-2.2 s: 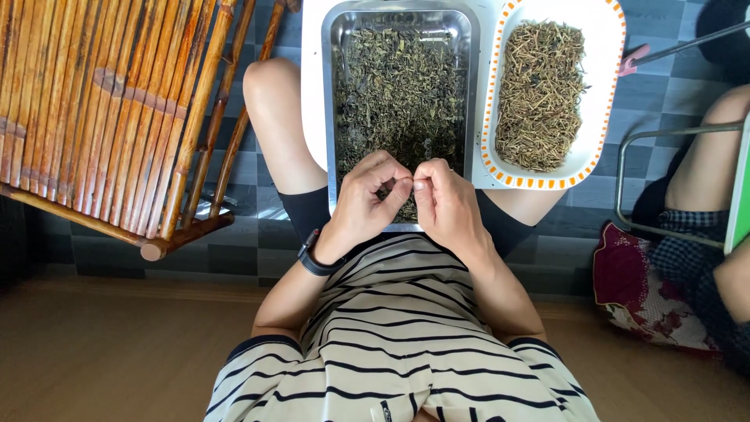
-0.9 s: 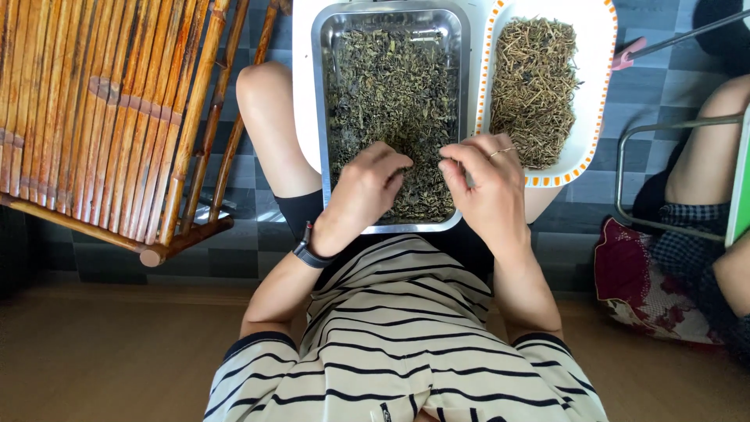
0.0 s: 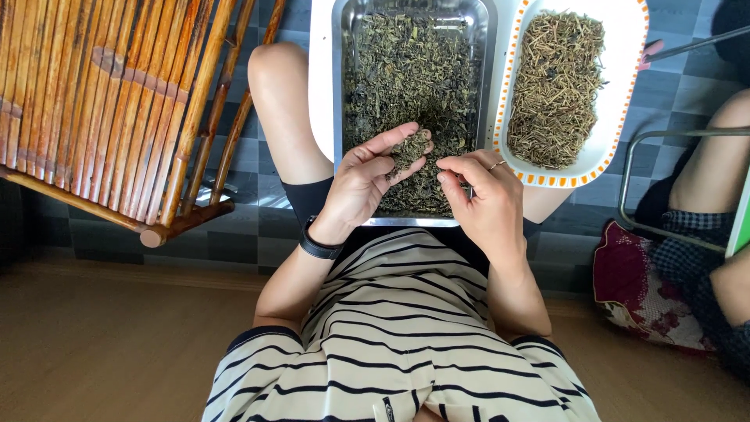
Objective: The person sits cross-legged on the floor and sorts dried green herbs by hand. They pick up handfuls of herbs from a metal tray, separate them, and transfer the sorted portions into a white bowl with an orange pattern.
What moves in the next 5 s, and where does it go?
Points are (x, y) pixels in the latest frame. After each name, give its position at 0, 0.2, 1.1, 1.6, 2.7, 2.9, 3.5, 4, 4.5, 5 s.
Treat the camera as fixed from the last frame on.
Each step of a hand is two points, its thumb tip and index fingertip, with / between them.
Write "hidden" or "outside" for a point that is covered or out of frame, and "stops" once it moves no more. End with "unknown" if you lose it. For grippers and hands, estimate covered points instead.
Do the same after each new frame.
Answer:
left hand: (400, 162)/(415, 125) (398, 171)/(417, 119) (390, 179)/(413, 130) (390, 181)/(413, 130) (406, 174)/(411, 126) (398, 161)/(414, 127) (379, 135)/(409, 116) (373, 139)/(407, 124) (377, 137)/(416, 122) (382, 122)/(417, 103)
right hand: (443, 168)/(439, 161) (435, 173)/(430, 167) (423, 162)/(417, 156) (422, 163)/(415, 162) (417, 171)/(420, 146) (421, 167)/(409, 135) (459, 170)/(447, 141) (416, 182)/(420, 143) (415, 188)/(420, 152) (453, 175)/(455, 138)

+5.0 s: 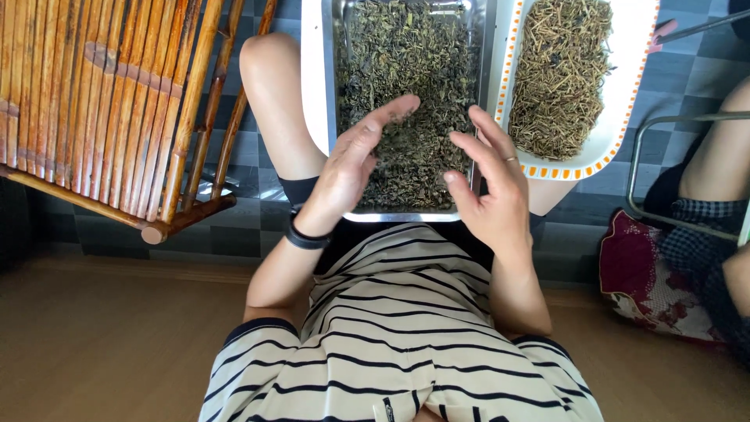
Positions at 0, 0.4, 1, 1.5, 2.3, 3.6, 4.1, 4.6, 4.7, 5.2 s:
handful of dried green herbs: hidden hidden hidden (408, 122) (403, 148) (407, 165) (418, 161) (410, 158) (408, 155) (414, 172)
left hand: (373, 120)/(412, 97) (396, 185)/(410, 125) (393, 190)/(401, 122) (412, 146)/(419, 107) (379, 117)/(413, 117) (390, 144)/(410, 137) (398, 138)/(431, 128) (410, 152)/(424, 123) (410, 148)/(423, 120) (424, 142)/(426, 146)
right hand: (450, 172)/(451, 134) (475, 184)/(477, 156) (418, 188)/(429, 127) (420, 132)/(408, 104) (443, 161)/(442, 131) (435, 130)/(425, 129) (486, 133)/(484, 139) (505, 135)/(493, 160) (477, 135)/(467, 159) (436, 152)/(428, 155)

